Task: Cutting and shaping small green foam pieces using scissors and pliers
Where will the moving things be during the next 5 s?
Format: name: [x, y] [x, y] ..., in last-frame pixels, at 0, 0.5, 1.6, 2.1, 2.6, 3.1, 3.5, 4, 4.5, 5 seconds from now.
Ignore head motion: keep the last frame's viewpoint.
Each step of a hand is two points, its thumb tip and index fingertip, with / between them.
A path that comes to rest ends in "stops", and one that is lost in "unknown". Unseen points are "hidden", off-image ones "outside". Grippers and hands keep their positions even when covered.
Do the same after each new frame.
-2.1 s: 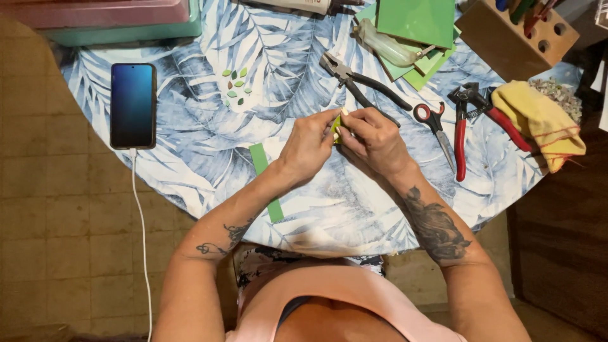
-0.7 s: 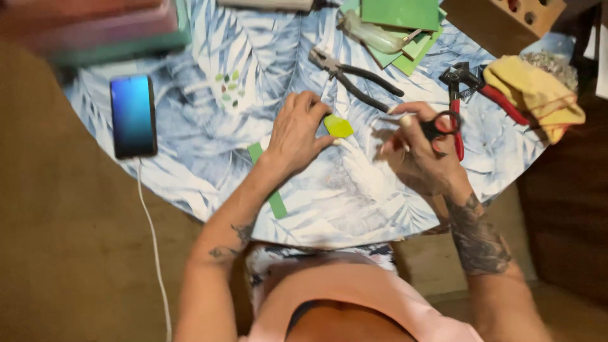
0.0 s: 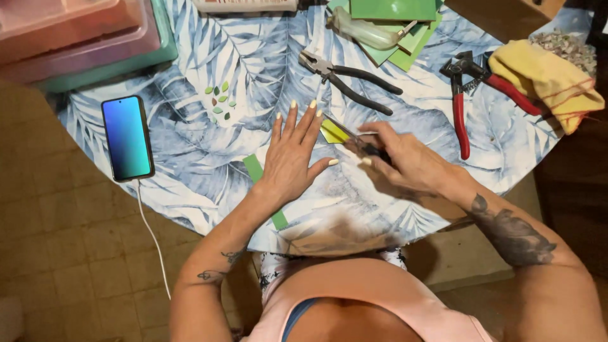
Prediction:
scissors with red and black handles: [363, 143] [359, 134] [335, 138] [344, 139] stops
left hand: [335, 161]/[321, 116] [363, 198]/[353, 154] [352, 190]/[343, 154] stops
right hand: [369, 161]/[359, 127] [386, 151]/[362, 131] [350, 163]/[338, 141] [369, 165]/[352, 144] [369, 166]/[350, 143] [367, 168]/[351, 143] [368, 164]/[349, 141] [365, 166]/[347, 142] [366, 166]/[348, 142] [371, 169]/[355, 146]

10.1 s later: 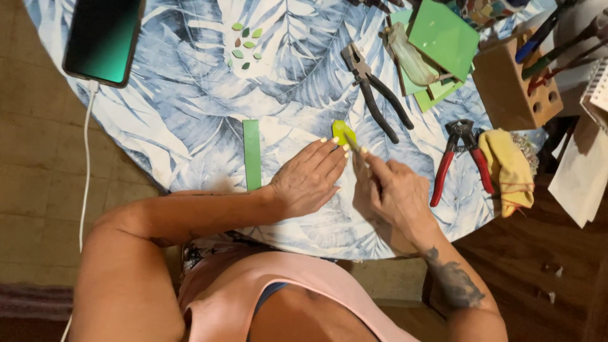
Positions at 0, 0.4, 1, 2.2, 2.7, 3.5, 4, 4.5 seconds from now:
scissors with red and black handles: [359, 151] [361, 154] [360, 143] stops
right hand: [372, 182]/[366, 158] [379, 184]/[367, 159] [374, 174]/[361, 150] [369, 161]/[364, 152] [367, 164]/[367, 161] [373, 159]/[369, 155] [374, 166]/[374, 164] [370, 162]/[369, 160]

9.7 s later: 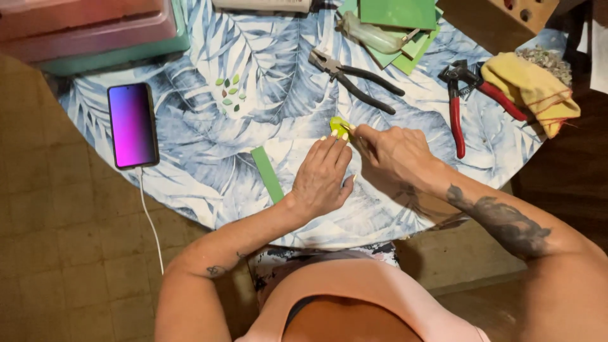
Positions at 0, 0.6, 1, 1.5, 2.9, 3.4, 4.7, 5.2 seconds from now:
small lime-green piece: [340, 127] [341, 127] [341, 127] [341, 126] [345, 132] [337, 109] [348, 133] [332, 144]
scissors with red and black handles: [351, 130] [352, 132] [352, 129] [392, 134] [392, 135] [405, 104] [437, 108] [382, 155]
left hand: [352, 178]/[349, 149] [352, 177]/[349, 148] [352, 178]/[349, 149] [355, 178]/[356, 141] [342, 143]/[337, 120] [334, 104]/[340, 101] [343, 136]/[345, 114] [343, 158]/[329, 125]
right hand: [368, 146]/[364, 142] [374, 149]/[363, 140] [370, 146]/[360, 137] [400, 148]/[388, 125] [387, 142]/[383, 134] [398, 97]/[400, 85] [428, 91]/[399, 98] [358, 155]/[353, 146]

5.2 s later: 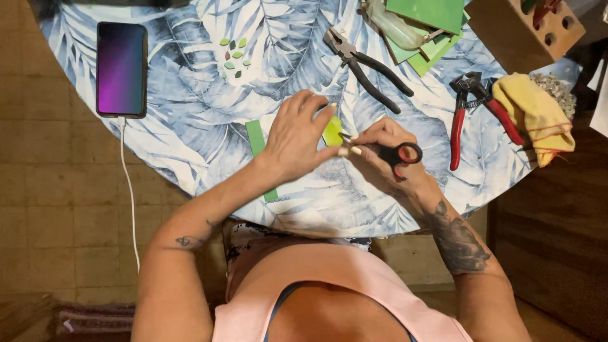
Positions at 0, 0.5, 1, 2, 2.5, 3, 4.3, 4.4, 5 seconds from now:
scissors with red and black handles: [382, 152] [370, 171] [370, 163] [369, 163] [372, 157] [372, 156] [371, 161] [373, 155] [377, 163]
left hand: [340, 148]/[333, 111] [337, 149]/[333, 109] [329, 148]/[342, 111] [328, 147]/[344, 113] [329, 148]/[342, 114] [329, 146]/[339, 110] [333, 161]/[335, 148] stops
right hand: [357, 148]/[354, 138] [349, 164]/[352, 155] [346, 148]/[353, 150] [342, 153]/[354, 159] [346, 145]/[357, 148] [347, 143]/[360, 148] [345, 150]/[356, 152] [351, 141]/[361, 144] [351, 149]/[361, 153]

